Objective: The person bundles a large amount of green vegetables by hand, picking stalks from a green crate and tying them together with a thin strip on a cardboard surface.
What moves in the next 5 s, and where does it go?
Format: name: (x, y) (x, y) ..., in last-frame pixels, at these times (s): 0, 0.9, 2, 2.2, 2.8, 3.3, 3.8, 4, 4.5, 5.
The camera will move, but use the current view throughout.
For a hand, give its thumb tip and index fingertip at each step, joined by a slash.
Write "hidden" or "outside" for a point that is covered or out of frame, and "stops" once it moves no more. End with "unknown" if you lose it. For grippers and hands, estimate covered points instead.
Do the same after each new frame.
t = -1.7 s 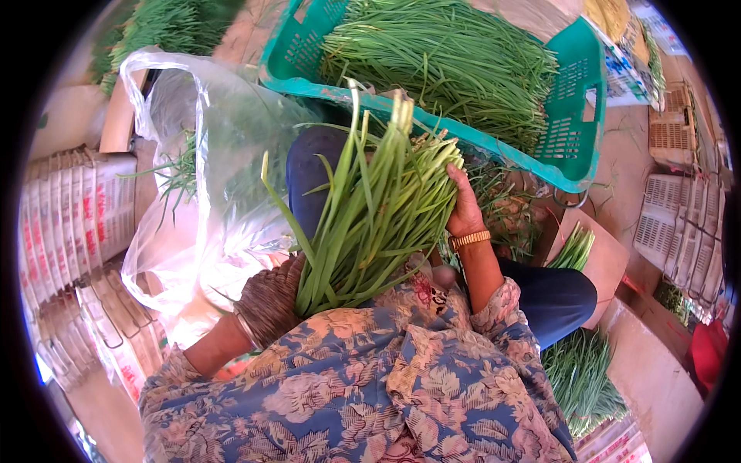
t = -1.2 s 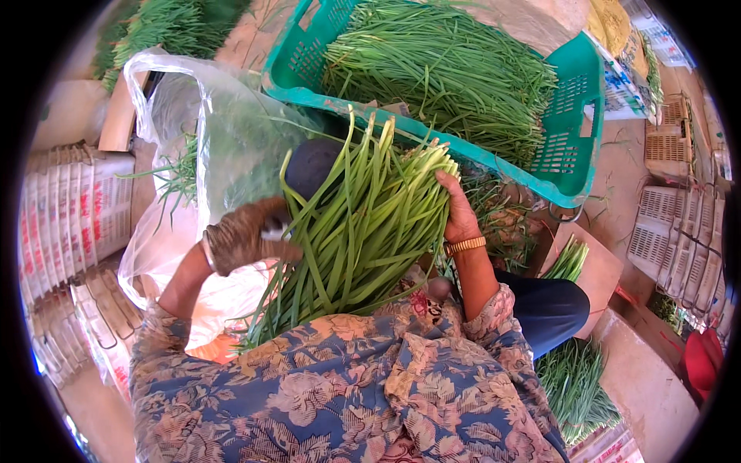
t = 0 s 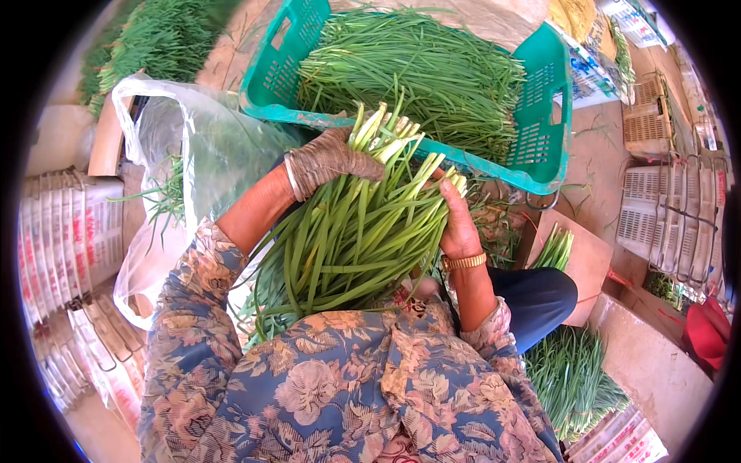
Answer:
bunch of green chives: (394, 231) (397, 245) (478, 281) (468, 277) (442, 268) (443, 267) (455, 267) (460, 269) (482, 252) (549, 259)
bunch of green chives: (336, 208) (328, 217) (304, 163) (314, 157) (303, 159) (299, 161) (290, 141) stops
single chive stalk: hidden hidden (408, 176) (408, 176) (408, 176) (408, 176) (403, 160) (405, 161) (500, 194) hidden
left hand: (388, 176)/(390, 144) (382, 153)/(385, 142) (337, 84)/(323, 72) (349, 80)/(318, 56) (320, 100)/(297, 68) (328, 93)/(280, 70) (406, 175)/(387, 147) (410, 183)/(403, 176) (483, 217)/(484, 206) (389, 239)/(396, 215)
right hand: (442, 182)/(430, 169) (458, 191)/(457, 175) (605, 261)/(607, 236) (602, 245)/(603, 225) (576, 220)/(574, 205) (565, 221)/(563, 206) (569, 226)/(566, 207) (576, 231)/(571, 210) (543, 198)/(538, 167) (667, 275)/(668, 265)

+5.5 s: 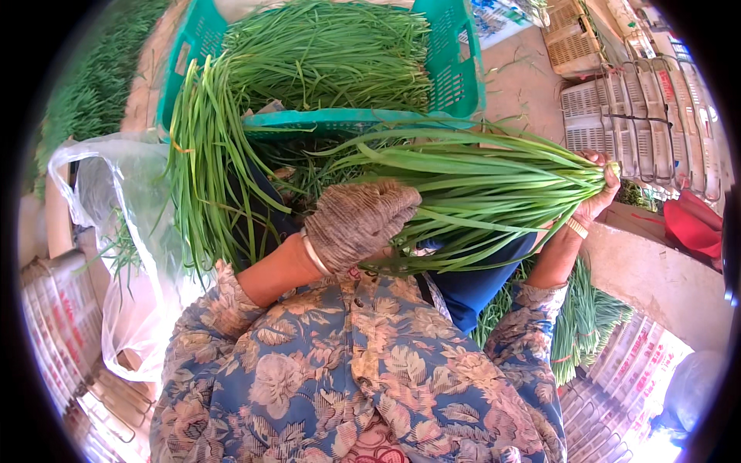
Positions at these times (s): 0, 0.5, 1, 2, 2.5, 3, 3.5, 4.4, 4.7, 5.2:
bunch of green chives: (480, 191) (472, 176) (465, 171) (491, 229) (486, 247) (406, 184) (395, 159) (409, 152) (401, 151) (399, 151)
left hand: (406, 218)/(409, 201) (399, 224)/(391, 220) (371, 178)/(364, 174) (394, 260)/(401, 231) (312, 232)/(318, 169) (442, 175)/(437, 85) (420, 147)/(421, 124) (400, 108)/(409, 108) (375, 95)/(389, 92) (405, 110)/(400, 106)
right hand: (610, 171)/(606, 164) (609, 169)/(598, 154) (604, 156)/(591, 143) (628, 231)/(632, 209) (647, 266)/(651, 252) (462, 106)/(457, 87) (462, 112)/(452, 95) (385, 168)/(395, 147) stops

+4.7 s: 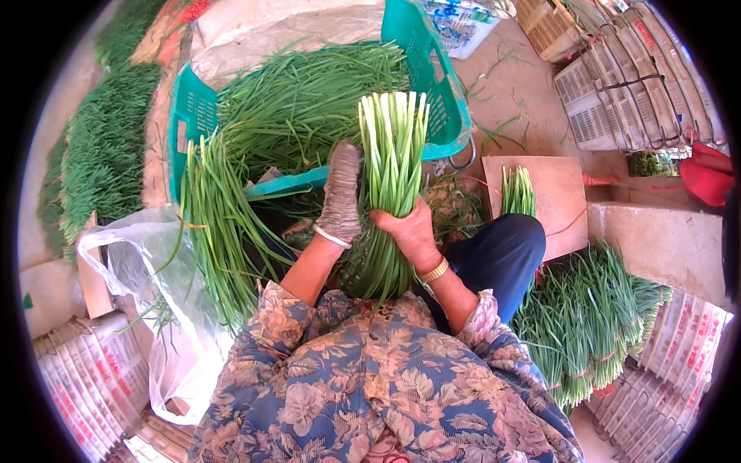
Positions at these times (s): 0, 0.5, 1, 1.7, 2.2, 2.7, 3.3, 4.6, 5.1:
bunch of green chives: (391, 194) (389, 193) (392, 197) (472, 179) (619, 216) (535, 223) (535, 213) (515, 193) (515, 193)
left hand: (350, 150)/(367, 139) (385, 154)/(383, 149) (393, 177)/(367, 128) (289, 88)/(279, 82) (364, 177)/(356, 157) (363, 177)/(359, 158) (335, 164)/(327, 141) (152, 218)/(135, 208) (168, 208)/(164, 208)
right hand: (375, 212)/(383, 190) (376, 209)/(383, 192) (380, 212)/(381, 199) (467, 175)/(457, 170) (598, 212)/(601, 204) (523, 227)/(545, 224) (527, 226)/(539, 221) (542, 225)/(546, 228) (552, 160)/(551, 152)

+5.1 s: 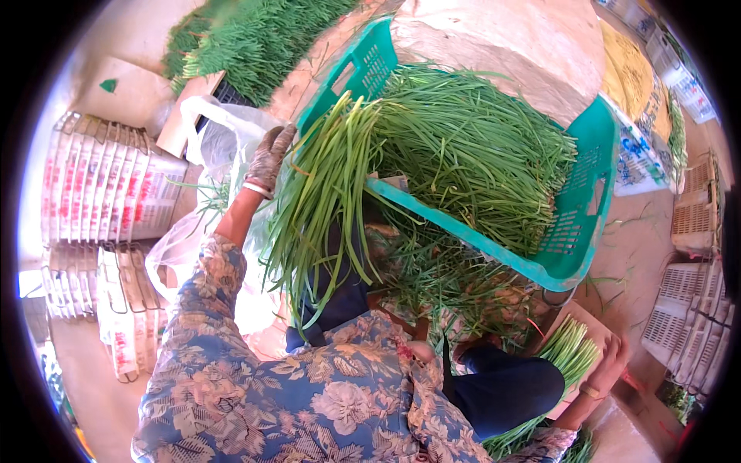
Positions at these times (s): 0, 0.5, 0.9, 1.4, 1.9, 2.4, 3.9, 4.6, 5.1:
bunch of green chives: (324, 191) (329, 191) (333, 185) (457, 273) (441, 275) (376, 287) (347, 258) (351, 274) (341, 282)
left hand: (292, 132)/(288, 126) (315, 142)/(320, 144) (359, 182)/(326, 149) (426, 327)/(430, 229) (407, 343)/(426, 314) (316, 327)/(336, 295) (298, 301)/(307, 273) (298, 298)/(304, 268) (294, 300)/(300, 267)
right hand: (615, 345)/(620, 338) (392, 137)/(404, 164) (329, 146)/(354, 126) (463, 281)/(475, 256) (491, 271)/(475, 250) (521, 266)/(515, 262) (447, 271)/(481, 252) (491, 277)/(495, 274) (392, 268)/(407, 258)

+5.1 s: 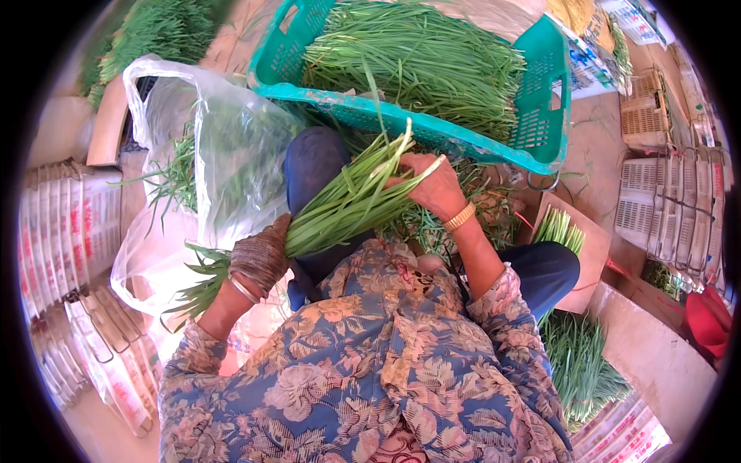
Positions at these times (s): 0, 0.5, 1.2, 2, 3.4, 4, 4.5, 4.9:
bunch of green chives: (336, 214) (336, 214) (328, 223) (330, 220) (325, 224) (324, 223) (326, 218) (332, 214)
left hand: (288, 253)/(283, 215) (279, 246)/(283, 216) (279, 243)/(284, 214) (282, 241)/(288, 208) (285, 229)/(294, 204) (284, 231)/(293, 203) (284, 243)/(292, 205) (284, 238)/(290, 202)
right hand: (387, 183)/(398, 170) (452, 188)/(457, 186) (483, 147)/(475, 139) (498, 193)/(498, 190) (410, 218)/(414, 193) (388, 213)/(374, 194) (528, 160)/(531, 159) (442, 190)/(435, 176)

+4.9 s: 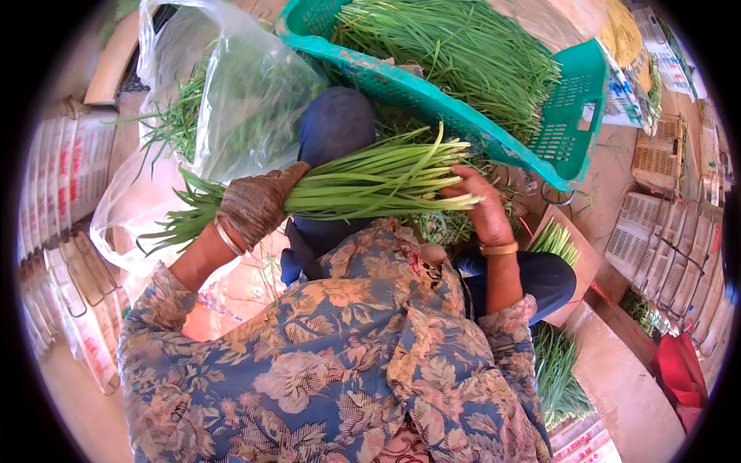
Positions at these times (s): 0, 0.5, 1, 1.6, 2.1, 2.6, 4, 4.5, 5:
bunch of green chives: (345, 185) (347, 169) (346, 169) (351, 165) (345, 153) (352, 151) (346, 153) (335, 149) (334, 146)
left hand: (288, 202)/(302, 164) (282, 182)/(299, 150) (283, 183)/(296, 148) (289, 196)/(299, 147) (293, 206)/(300, 161) (311, 223)/(317, 168) (306, 228)/(311, 175) (298, 228)/(307, 187) (295, 225)/(303, 186)
right hand: (465, 183)/(458, 167) (495, 179)/(498, 172) (508, 167)/(506, 166) (430, 184)/(428, 175) (451, 167)/(447, 168) (361, 207)/(362, 200) (432, 149)/(428, 154) (450, 138)/(447, 148) (458, 138)/(438, 141)

